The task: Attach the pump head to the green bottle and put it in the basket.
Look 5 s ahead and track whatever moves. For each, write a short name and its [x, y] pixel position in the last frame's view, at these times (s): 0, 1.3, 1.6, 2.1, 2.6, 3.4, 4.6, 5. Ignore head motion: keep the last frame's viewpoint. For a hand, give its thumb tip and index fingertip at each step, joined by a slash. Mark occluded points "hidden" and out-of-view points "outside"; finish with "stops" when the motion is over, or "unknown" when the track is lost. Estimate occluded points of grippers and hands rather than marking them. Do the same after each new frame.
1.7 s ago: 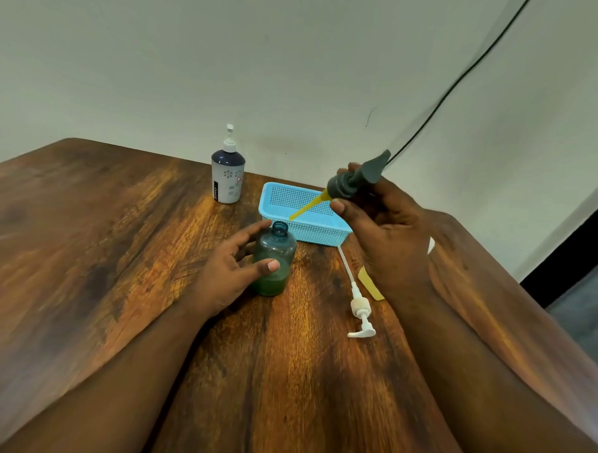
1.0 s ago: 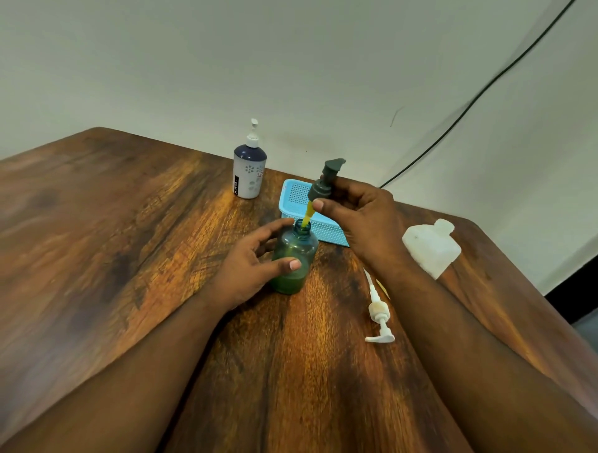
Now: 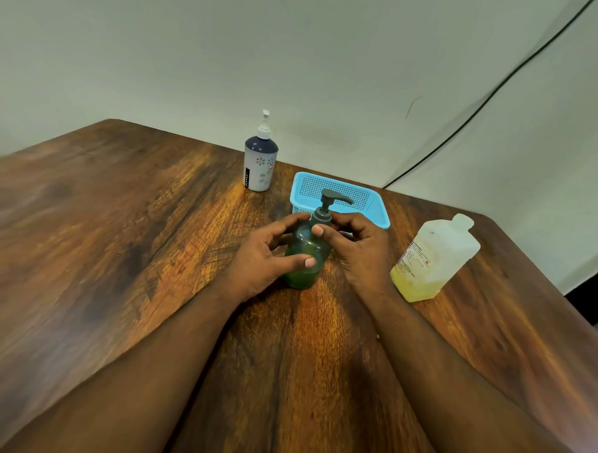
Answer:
green bottle: [306, 254] [306, 253] [305, 254] [307, 254] [308, 255] [313, 258] [378, 177] [366, 197]
dark green pump head: [325, 208] [318, 210] [321, 210] [323, 207] [324, 207] [329, 209] [399, 125] [380, 158]
left hand: [310, 263]/[307, 215] [310, 259]/[304, 213] [308, 261]/[305, 214] [309, 260]/[305, 214] [311, 260]/[306, 218] [328, 269]/[312, 220] [332, 290]/[346, 249] [332, 285]/[345, 244]
right hand: [316, 226]/[322, 213] [345, 230]/[345, 217] [323, 232]/[327, 203] [313, 224]/[319, 200] [306, 218]/[309, 202] [304, 211]/[315, 221] [378, 144]/[389, 141] [360, 173]/[376, 168]

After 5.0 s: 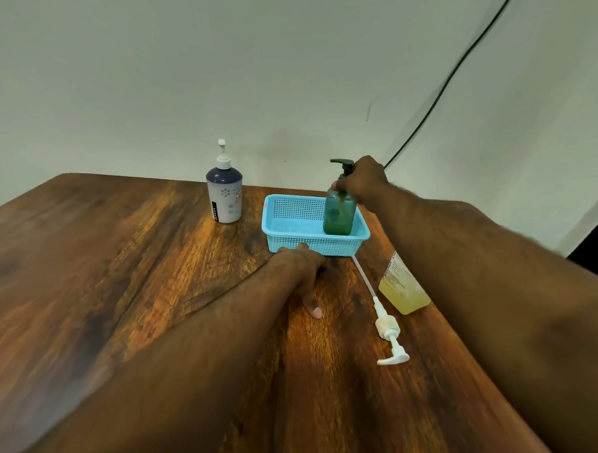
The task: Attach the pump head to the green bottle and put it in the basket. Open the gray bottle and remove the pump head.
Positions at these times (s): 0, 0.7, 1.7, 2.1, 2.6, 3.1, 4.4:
dark green pump head: [346, 169] hidden [349, 182] stops
gray bottle with navy top: [225, 194] [225, 194] [222, 195] [224, 181] [297, 285] [288, 308] [291, 306]
white pump head: [223, 158] [223, 158] [218, 157] [224, 137] [315, 230] [299, 256] [295, 258]
left hand: [320, 313]/[327, 263] [317, 315]/[308, 276] [226, 291]/[204, 236] [230, 284]/[207, 235] [296, 356]/[259, 251] [296, 340]/[277, 273] [294, 345]/[275, 274]
right hand: [328, 188]/[344, 179] [318, 175]/[323, 130] [201, 182]/[219, 158] [207, 173]/[225, 132] [287, 293]/[312, 216] [280, 276]/[290, 259] [315, 261]/[302, 246]

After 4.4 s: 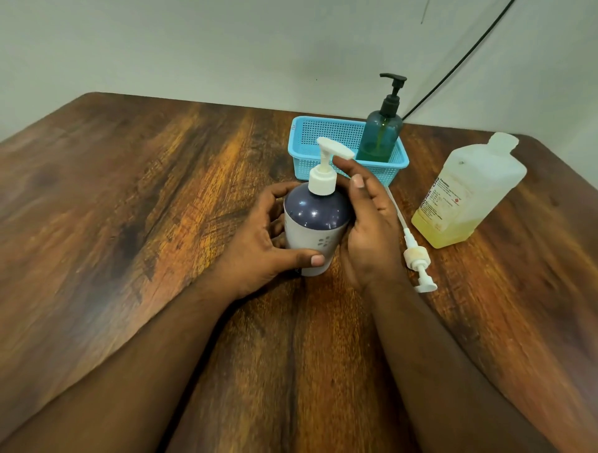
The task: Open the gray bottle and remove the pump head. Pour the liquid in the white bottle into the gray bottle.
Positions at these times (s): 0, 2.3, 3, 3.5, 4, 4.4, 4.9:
gray bottle with navy top: [316, 228] [302, 215] [298, 214] [306, 215] [317, 213] [305, 212] [286, 210]
white pump head: [324, 173] [417, 164] [334, 264] [335, 256] stops
white translucent bottle: [468, 193] [468, 193] [468, 193] [468, 193] [468, 192] [455, 176] [382, 161]
left hand: [318, 263]/[301, 193] [310, 249]/[292, 181] [309, 246]/[283, 176] [314, 245]/[293, 177] [323, 243]/[301, 177] [315, 241]/[293, 168] [297, 236]/[281, 161]
right hand: [346, 177]/[332, 160] [409, 169]/[428, 148] [345, 258]/[320, 249] [486, 207]/[483, 204] [444, 203]/[514, 194] [433, 193]/[483, 170] [383, 191]/[405, 123]

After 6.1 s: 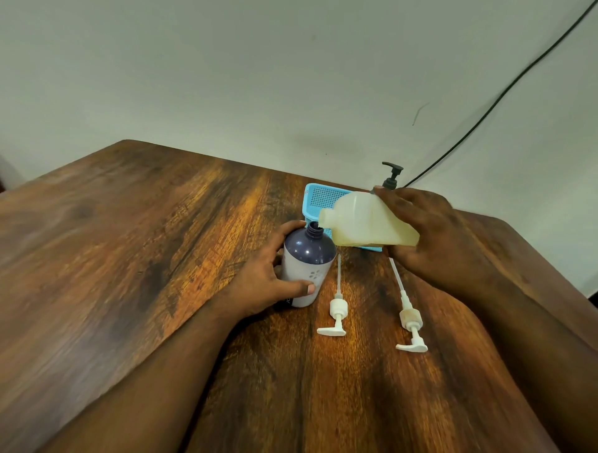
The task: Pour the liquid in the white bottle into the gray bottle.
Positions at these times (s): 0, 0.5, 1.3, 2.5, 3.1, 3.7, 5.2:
left hand: [311, 288]/[303, 224] [311, 288]/[305, 225] [311, 290]/[304, 224] [313, 287]/[299, 213] [320, 275]/[300, 222] [306, 277]/[297, 215] [305, 273]/[299, 222]

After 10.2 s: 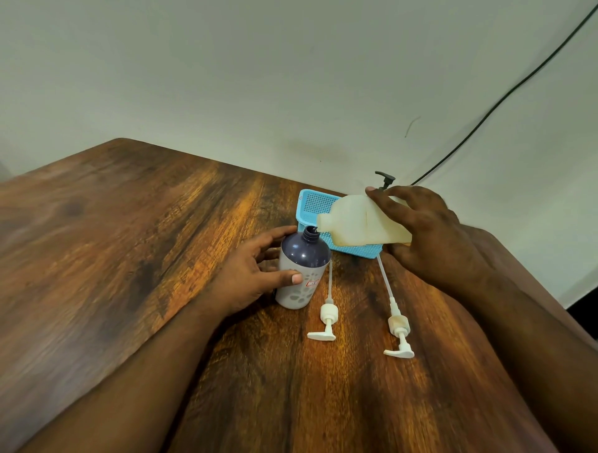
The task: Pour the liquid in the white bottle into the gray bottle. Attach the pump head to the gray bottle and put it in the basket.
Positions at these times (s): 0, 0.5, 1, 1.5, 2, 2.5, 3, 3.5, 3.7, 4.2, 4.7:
gray bottle with navy top: [303, 267] [304, 267] [303, 268] [305, 267] [314, 273] stops
white pump head: [329, 315] [329, 315] [329, 315] [329, 315] [329, 315] [329, 315] [331, 308] [406, 226] [407, 219] [346, 209] [327, 230]
white translucent bottle: [363, 221] [364, 220] [363, 227] [375, 249] [446, 263] [449, 274] stops
left hand: [298, 277]/[294, 228] [299, 277]/[295, 228] [299, 277]/[296, 227] [302, 279]/[297, 230] [312, 290]/[308, 235] stops
right hand: [382, 249]/[373, 185] [383, 248]/[375, 183] [375, 249]/[377, 191] [362, 268]/[396, 235] [419, 269]/[476, 262] [408, 293]/[459, 270] [336, 317]/[325, 301] [406, 238]/[419, 216] [409, 232]/[417, 206] [343, 209]/[346, 196] [319, 243]/[329, 219]

